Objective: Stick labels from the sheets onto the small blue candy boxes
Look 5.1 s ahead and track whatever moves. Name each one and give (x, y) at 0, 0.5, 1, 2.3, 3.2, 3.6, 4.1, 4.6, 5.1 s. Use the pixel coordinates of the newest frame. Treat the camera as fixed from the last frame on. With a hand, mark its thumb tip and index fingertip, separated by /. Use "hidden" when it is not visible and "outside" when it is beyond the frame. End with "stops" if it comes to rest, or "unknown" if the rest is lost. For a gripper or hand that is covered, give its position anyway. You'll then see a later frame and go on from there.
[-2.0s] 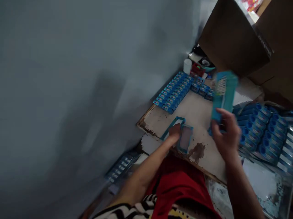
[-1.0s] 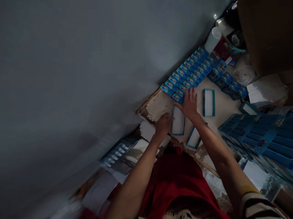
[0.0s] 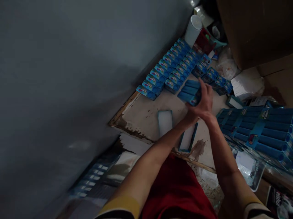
shallow teal cardboard tray: (165, 125) (165, 125) (165, 125) (165, 125) (165, 125) (165, 125) (165, 125) (160, 122) (160, 119)
bunch of small blue candy boxes: (190, 92) (196, 98) (193, 96) (197, 93) stops
bunch of small blue candy boxes: (175, 82) (175, 82) (175, 82) (189, 117) (191, 106) (195, 109) stops
bunch of small blue candy boxes: (183, 71) (183, 71) (183, 71) (183, 71) (183, 71) (183, 71) (172, 86) (158, 111) (155, 106)
left hand: (198, 113)/(199, 118) (182, 118)/(184, 120) (176, 108)/(179, 106) (188, 125)/(186, 115) (161, 79)/(159, 75) (160, 88)/(158, 84) (160, 128)/(157, 121) (156, 121)/(155, 111) (156, 120)/(154, 111)
right hand: (185, 102)/(197, 77) (194, 103)/(201, 88) (184, 95)/(191, 82) (187, 121)/(189, 114) (176, 104)/(186, 87) (165, 86)/(174, 74) (168, 92)/(176, 74) (161, 118)/(155, 100) (153, 117)/(149, 96)

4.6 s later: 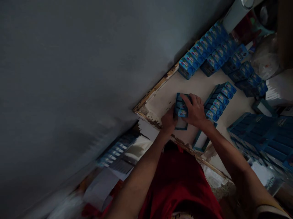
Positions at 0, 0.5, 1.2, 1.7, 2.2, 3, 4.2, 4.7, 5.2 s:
shallow teal cardboard tray: (181, 117) (182, 114) (171, 111) (171, 111) (171, 111) (173, 115) (174, 113) stops
bunch of small blue candy boxes: (182, 106) (179, 100) (166, 97) stops
bunch of small blue candy boxes: (189, 64) (189, 64) (187, 65) (186, 65) (190, 84) (175, 117) (175, 117) stops
bunch of small blue candy boxes: (212, 63) (212, 63) (212, 63) (212, 63) (212, 63) (212, 63) (212, 63) (209, 66) (223, 139)
left hand: (176, 115)/(176, 105) (176, 114)/(175, 104) (163, 119)/(157, 112) (162, 127)/(157, 120) (162, 129)/(157, 123) (176, 130)/(167, 121) (168, 111)/(163, 105) (172, 121)/(157, 112) (200, 135)/(200, 128)
right hand: (183, 114)/(181, 94) (176, 111)/(175, 89) (181, 63)/(191, 49) (180, 63)/(192, 43) (185, 93)/(191, 69) (176, 127)/(167, 114) (206, 64)/(219, 49) (214, 55)/(219, 47) (219, 150)/(235, 132)

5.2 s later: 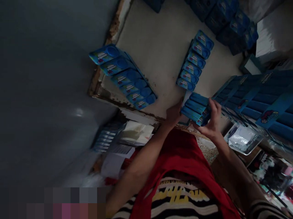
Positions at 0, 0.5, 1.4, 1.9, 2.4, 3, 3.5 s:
shallow teal cardboard tray: (186, 108) (184, 115) (184, 112) (184, 112) (184, 112) (184, 116) (186, 115)
bunch of small blue candy boxes: (197, 109) (191, 106) (194, 104) stops
bunch of small blue candy boxes: outside outside outside outside (165, 134) (185, 123) (185, 121)
left hand: (182, 109)/(182, 102) (179, 109)/(180, 98) (162, 135)/(165, 128) (163, 139)/(168, 133) (151, 138)/(154, 132) (179, 134)/(177, 122) (180, 130)/(178, 121)
right hand: (193, 121)/(209, 99) (189, 112)/(193, 95) outside outside (162, 143)/(165, 118) (182, 132)/(178, 124) (182, 129)/(180, 119)

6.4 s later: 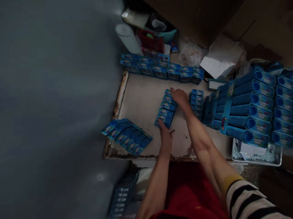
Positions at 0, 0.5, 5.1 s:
shallow teal cardboard tray: (167, 113) (193, 112) hidden
bunch of small blue candy boxes: (169, 100) (198, 99) hidden
bunch of small blue candy boxes: (164, 117) (196, 120) hidden
left hand: (159, 117)/(162, 116) (198, 94)/(196, 91) (145, 155)/(131, 161)

